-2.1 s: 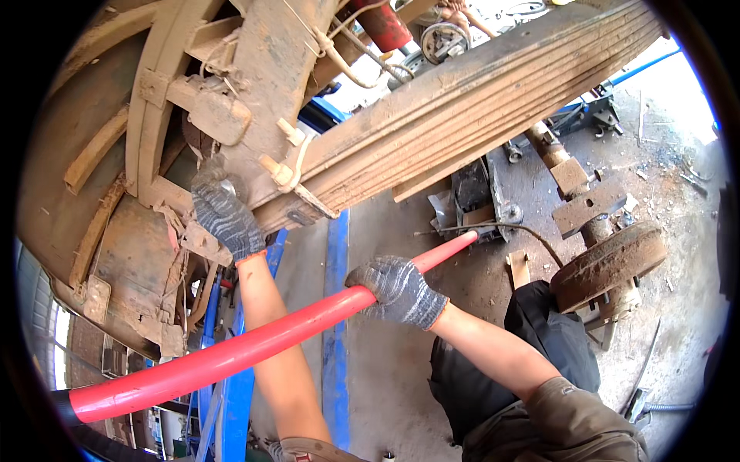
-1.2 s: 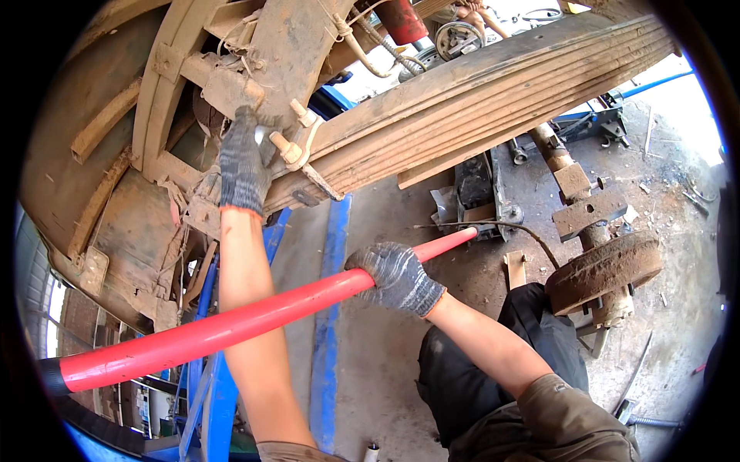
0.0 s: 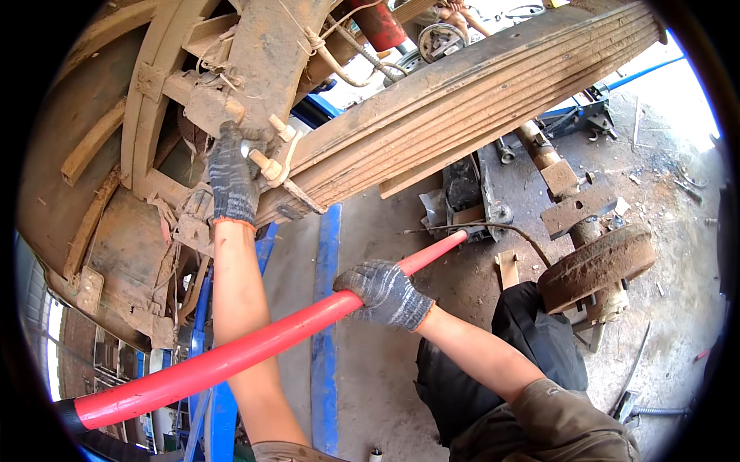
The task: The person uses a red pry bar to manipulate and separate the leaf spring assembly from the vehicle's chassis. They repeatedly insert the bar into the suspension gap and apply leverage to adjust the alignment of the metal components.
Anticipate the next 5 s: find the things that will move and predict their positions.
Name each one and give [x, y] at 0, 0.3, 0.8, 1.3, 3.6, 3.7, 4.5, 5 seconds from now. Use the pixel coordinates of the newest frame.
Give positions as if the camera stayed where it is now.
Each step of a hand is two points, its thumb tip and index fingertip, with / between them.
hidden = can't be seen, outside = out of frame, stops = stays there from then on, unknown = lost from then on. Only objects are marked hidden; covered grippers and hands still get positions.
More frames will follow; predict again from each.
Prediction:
long red bar (jack handle): [324, 312] [318, 317] [324, 309] [322, 313] [331, 321] [331, 322] [329, 328] [326, 329]
small silver metal socket: [246, 149] [236, 168] [243, 168] [245, 161] hidden hidden [248, 142] [212, 214]
left hand: [232, 125]/[247, 128] [231, 155]/[219, 145] [222, 142]/[238, 146] [224, 143]/[234, 143] [262, 137]/[266, 120] [269, 129]/[271, 113] [235, 120]/[248, 119] [201, 186]/[215, 183]
right hand: [349, 308]/[341, 288] [344, 314]/[336, 294] [349, 307]/[343, 287] [348, 307]/[343, 289] [348, 323]/[344, 303] [348, 325]/[344, 304] [358, 319]/[347, 300] [356, 318]/[349, 302]

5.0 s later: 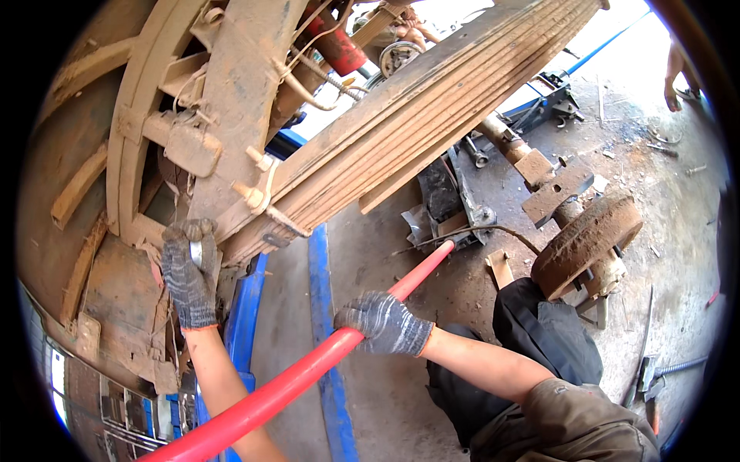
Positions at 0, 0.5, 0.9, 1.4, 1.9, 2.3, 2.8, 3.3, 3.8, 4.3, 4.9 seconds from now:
small silver metal socket: [197, 252] [224, 196] [207, 186] [226, 210] [233, 204] [222, 197] [205, 191] [209, 195] [215, 196] [238, 212] [227, 195]
left hand: [183, 226]/[196, 222] [202, 175]/[218, 176] [183, 167]/[201, 165] [203, 202]/[204, 194] [190, 194]/[209, 190] [197, 192]/[209, 183] [194, 187]/[190, 190] [194, 193]/[196, 195] [202, 193]/[202, 190] [208, 201]/[211, 196] [211, 185]/[216, 181]

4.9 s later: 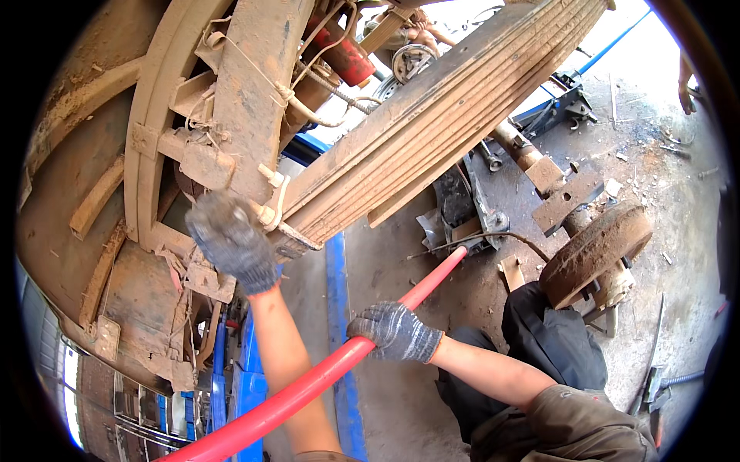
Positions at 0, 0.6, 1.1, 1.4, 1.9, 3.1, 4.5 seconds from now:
small silver metal socket: [238, 214] hidden hidden hidden hidden [234, 199] [234, 244]
left hand: [223, 205]/[228, 201] [242, 200]/[238, 201] [238, 212]/[233, 199] [223, 227]/[223, 218] [210, 205]/[210, 202] [213, 182]/[226, 178] [206, 227]/[223, 225]

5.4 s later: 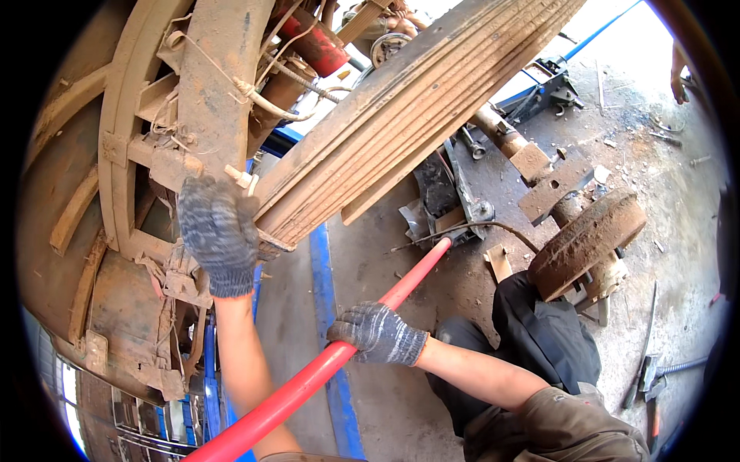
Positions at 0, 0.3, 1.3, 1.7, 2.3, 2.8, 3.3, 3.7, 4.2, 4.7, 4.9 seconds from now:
long red bar (jack handle): [323, 367] [320, 365] [333, 355] [333, 355] [333, 355] [333, 355] [335, 357] [341, 355] [337, 359] [347, 353] [342, 356]
small silver metal socket: hidden hidden [318, 262] [364, 254] [419, 264] [454, 216] [224, 168] [225, 184] hidden hidden hidden
left hand: [240, 190]/[225, 180] [235, 179]/[219, 162] [287, 225]/[338, 211] [328, 209]/[378, 204] [303, 226]/[405, 215] [191, 348]/[253, 317] [270, 408]/[289, 393] [280, 407]/[292, 390] [277, 418]/[287, 394] [278, 405]/[292, 390] [278, 416]/[292, 387]
right hand: [348, 350]/[333, 335] [345, 352]/[333, 335] [397, 322]/[388, 285] [360, 280]/[360, 216] [407, 277]/[418, 247] [446, 233]/[437, 223] [221, 173]/[224, 152] [222, 176]/[214, 174] [230, 183]/[232, 180] [178, 166]/[176, 162] [212, 169]/[214, 160]

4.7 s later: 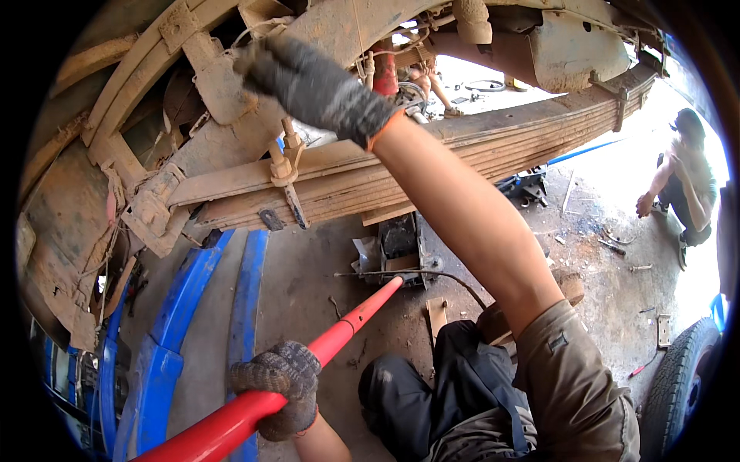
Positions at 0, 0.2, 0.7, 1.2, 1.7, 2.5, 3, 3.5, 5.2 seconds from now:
left hand: [238, 395]/[257, 380] [244, 407]/[263, 375] [254, 417]/[269, 379] [254, 405]/[271, 377] [268, 400]/[280, 381] [285, 396]/[293, 375] [277, 400]/[285, 372] [276, 396]/[284, 371] [282, 427]/[290, 383]
right hand: [252, 85]/[247, 81] [270, 112]/[269, 106] [266, 117]/[261, 116] [282, 136]/[273, 131] [309, 119]/[304, 96] [285, 138]/[265, 137] [333, 126]/[317, 125] [289, 137]/[267, 133] [301, 109]/[280, 102]

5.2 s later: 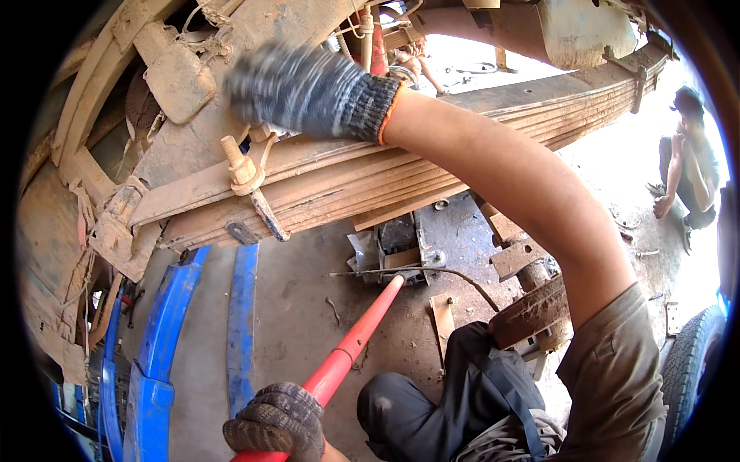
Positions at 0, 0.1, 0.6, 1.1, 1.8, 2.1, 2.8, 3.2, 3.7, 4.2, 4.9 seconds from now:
left hand: outside/[280, 444] outside/[269, 434] outside/[280, 441] outside/[276, 442] outside/[271, 438] outside/[256, 440] outside/[263, 427] outside/[258, 430] outside/[266, 427] [242, 452]/[264, 424] outside/[267, 431]
right hand: [273, 93]/[247, 87] [289, 63]/[260, 49] [260, 123]/[231, 128] [266, 120]/[225, 131] [259, 132]/[222, 141] [270, 130]/[227, 130] [270, 119]/[240, 129] [251, 144]/[234, 145] [263, 138]/[243, 144] [260, 138]/[236, 142] [268, 129]/[244, 139]

